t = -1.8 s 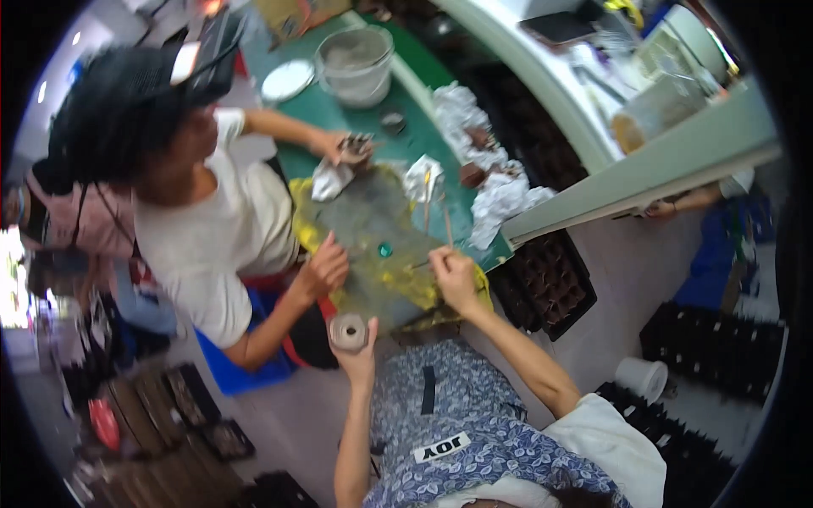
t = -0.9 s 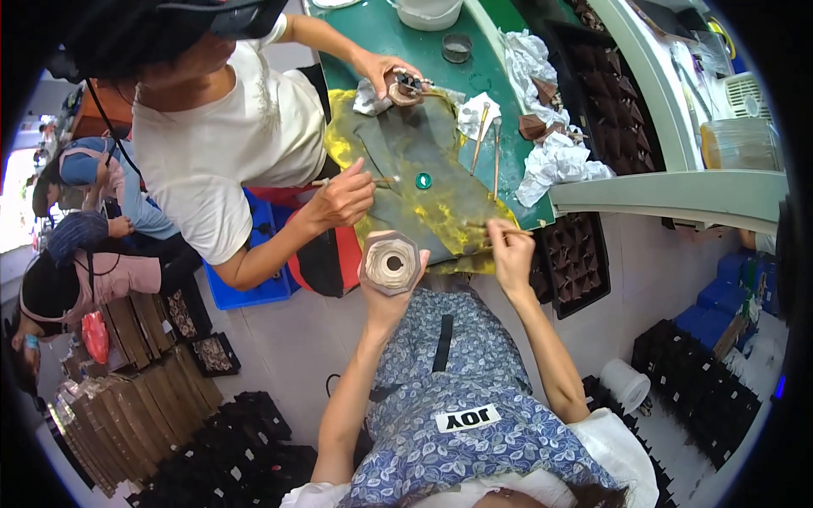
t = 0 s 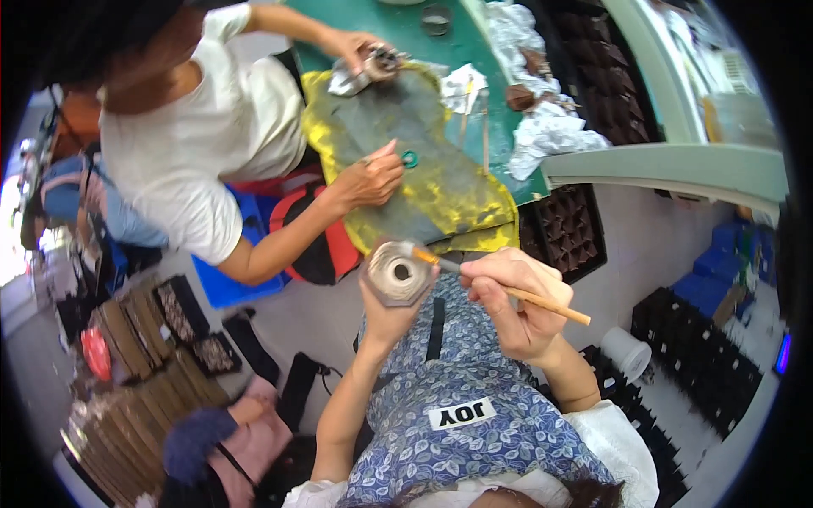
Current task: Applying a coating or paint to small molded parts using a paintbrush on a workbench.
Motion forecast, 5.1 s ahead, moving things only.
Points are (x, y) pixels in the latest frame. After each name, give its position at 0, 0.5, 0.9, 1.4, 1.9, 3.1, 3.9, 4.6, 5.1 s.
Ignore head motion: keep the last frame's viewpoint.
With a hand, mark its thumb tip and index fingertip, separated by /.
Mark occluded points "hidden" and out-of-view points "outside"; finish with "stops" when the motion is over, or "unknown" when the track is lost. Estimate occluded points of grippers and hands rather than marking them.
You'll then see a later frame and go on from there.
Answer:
brown hexagonal molded part: (399, 273) (374, 221) (372, 198) (371, 203) (361, 198) (360, 205) (395, 245) (451, 289) (451, 291)
wooden-handled paintbrush with grey grip: (495, 286) (564, 305) (597, 280) (598, 267) (594, 263) (572, 256) (563, 268) (546, 315) (549, 312)
left hand: (434, 275)/(395, 245) (372, 179)/(383, 168) (367, 166)/(381, 159) (362, 165)/(376, 159) (322, 154)/(338, 151) (320, 170)/(333, 161) (412, 230)/(403, 198) (491, 296)/(469, 266) (492, 297)/(470, 272)
right hand: (467, 284)/(468, 270) (564, 307)/(547, 296) (604, 279)/(583, 268) (605, 266)/(582, 258) (599, 262)/(579, 253) (577, 256)/(554, 246) (564, 270)/(544, 259) (530, 310)/(528, 296) (524, 307)/(527, 296)

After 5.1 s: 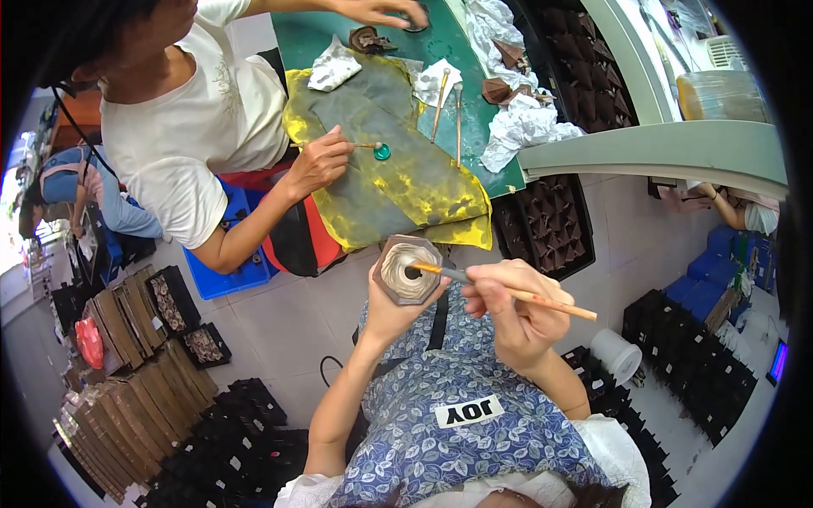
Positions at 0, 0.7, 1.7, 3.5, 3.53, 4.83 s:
brown hexagonal molded part: (409, 269) (419, 276) (427, 283) (424, 278) (425, 276) (398, 244)
wooden-handled paintbrush with grey grip: (502, 291) (514, 283) (522, 297) (529, 283) (533, 284) (534, 274)
left hand: (452, 278)/(429, 251) (460, 284)/(436, 259) (463, 291)/(444, 265) (464, 288)/(445, 265) (464, 288)/(445, 264) (426, 265)/(413, 224)
right hand: (475, 284)/(478, 273) (482, 280)/(484, 271) (492, 289)/(496, 285) (498, 276)/(500, 276) (506, 275)/(507, 276) (520, 275)/(508, 269)

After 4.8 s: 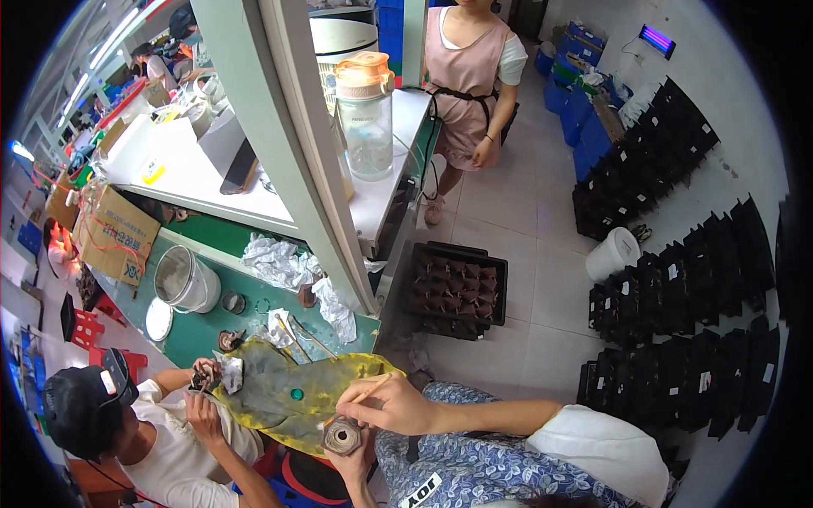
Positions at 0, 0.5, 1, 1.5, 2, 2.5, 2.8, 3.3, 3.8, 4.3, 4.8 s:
brown hexagonal molded part: (342, 437) (348, 428) (359, 437) (358, 437) (356, 444) (353, 471) (342, 469) (327, 460) stops
wooden-handled paintbrush with grey grip: (358, 399) (385, 385) (375, 408) (371, 406) (368, 392) (305, 387) (300, 385) (318, 446) (322, 442) (330, 436) (329, 436)
left hand: (368, 431)/(339, 420) (373, 423)/(347, 417) (377, 428)/(351, 421) (374, 426)/(349, 422) (371, 435)/(348, 432) (365, 461)/(345, 463) (352, 459)/(332, 461) (336, 451)/(312, 451) (337, 450)/(311, 449) (342, 449)/(318, 449) (344, 449)/(319, 449)
right hand: (346, 410)/(345, 411) (369, 399)/(362, 398) (361, 424)/(360, 417) (356, 418)/(354, 415) (352, 400)/(351, 401) (300, 394)/(299, 390) (298, 389)/(296, 387) (316, 448)/(306, 445) (317, 447)/(309, 442) (324, 444)/(319, 440) (323, 443)/(318, 439)

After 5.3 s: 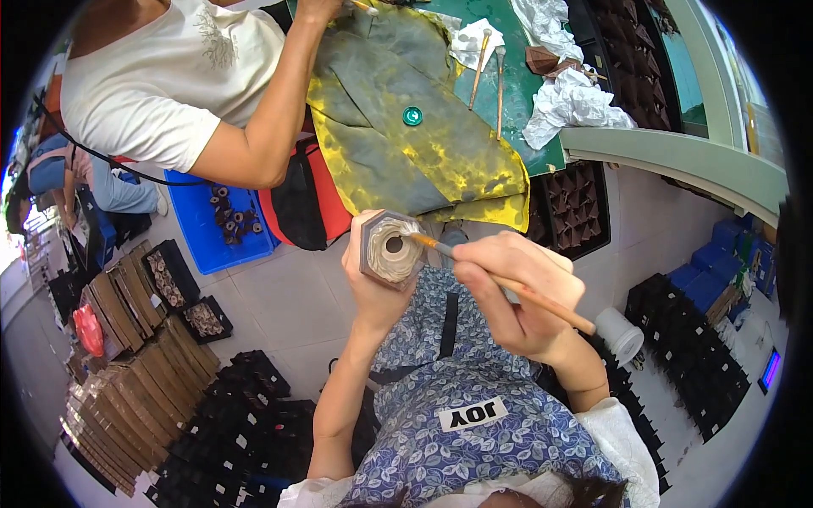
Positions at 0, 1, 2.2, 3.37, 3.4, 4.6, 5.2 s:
brown hexagonal molded part: (391, 249) (390, 244) (404, 252) (414, 262) stops
wooden-handled paintbrush with grey grip: (498, 278) (471, 307) (493, 288) (521, 247) (519, 250) (477, 296) (478, 292)
left hand: (421, 249)/(395, 222) (421, 251)/(393, 218) (438, 258)/(412, 224) (447, 261)/(425, 230) (448, 261)/(426, 229) (454, 278)/(437, 239) (454, 283)/(431, 236)
right hand: (461, 267)/(473, 259) (447, 303)/(457, 280) (458, 291)/(468, 265) (469, 254)/(473, 240) (470, 252)/(476, 239) (446, 302)/(450, 278) (447, 299)/(458, 277)

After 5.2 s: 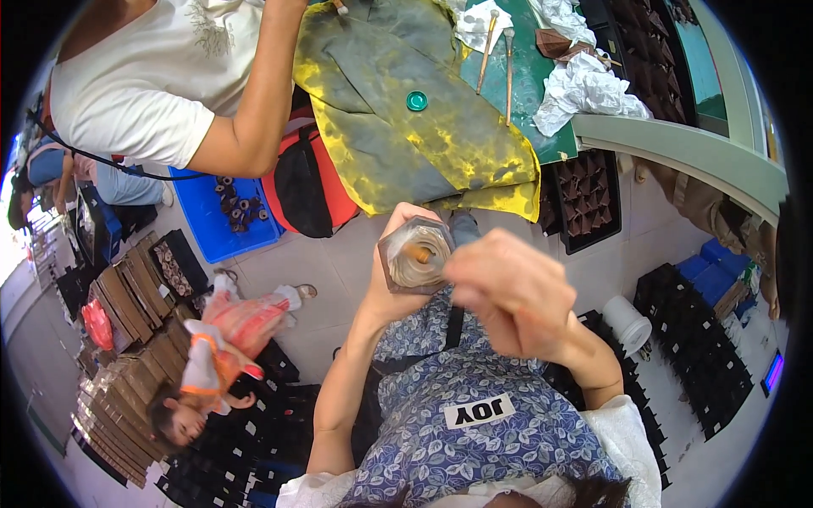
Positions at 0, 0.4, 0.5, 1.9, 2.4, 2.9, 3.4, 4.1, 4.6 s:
brown hexagonal molded part: (417, 255) (416, 254) (415, 253) (414, 269) (427, 273) (433, 266) (433, 260) (417, 247) (416, 259)
wooden-handled paintbrush with grey grip: (483, 290) (506, 284) (494, 289) (499, 280) (499, 288) (526, 286) (535, 292) (539, 279) (543, 288)
left hand: (460, 275)/(436, 226) (447, 265)/(421, 222) (448, 263)/(418, 222) (458, 309)/(447, 248) (458, 310)/(455, 253) (465, 303)/(460, 251) (459, 291)/(454, 237) (451, 253)/(431, 216) (460, 257)/(443, 235)
right hand: (451, 296)/(462, 274) (457, 279)/(468, 264) (456, 284)/(456, 269) (452, 291)/(454, 269) (455, 298)/(458, 275) (472, 296)/(477, 284) (477, 294)/(488, 284) (478, 297)/(495, 286) (494, 287)/(511, 278)

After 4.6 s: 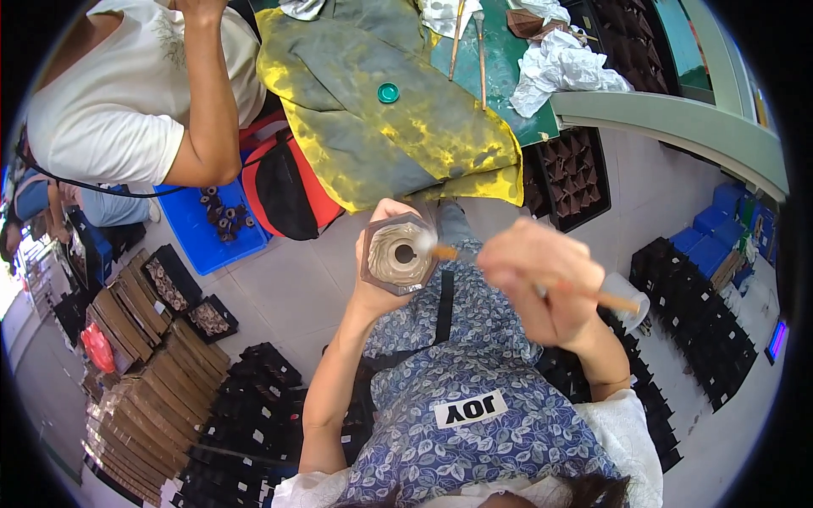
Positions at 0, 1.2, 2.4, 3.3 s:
brown hexagonal molded part: (399, 254) (432, 244) (341, 308) outside
wooden-handled paintbrush with grey grip: (531, 277) (472, 258) (280, 306) (223, 325)
left hand: (445, 248)/(425, 227) (467, 257)/(440, 225) (356, 292)/(331, 298) outside
right hand: (479, 279)/(495, 268) (458, 240)/(446, 239) (259, 309)/(276, 296) (196, 348)/(203, 310)

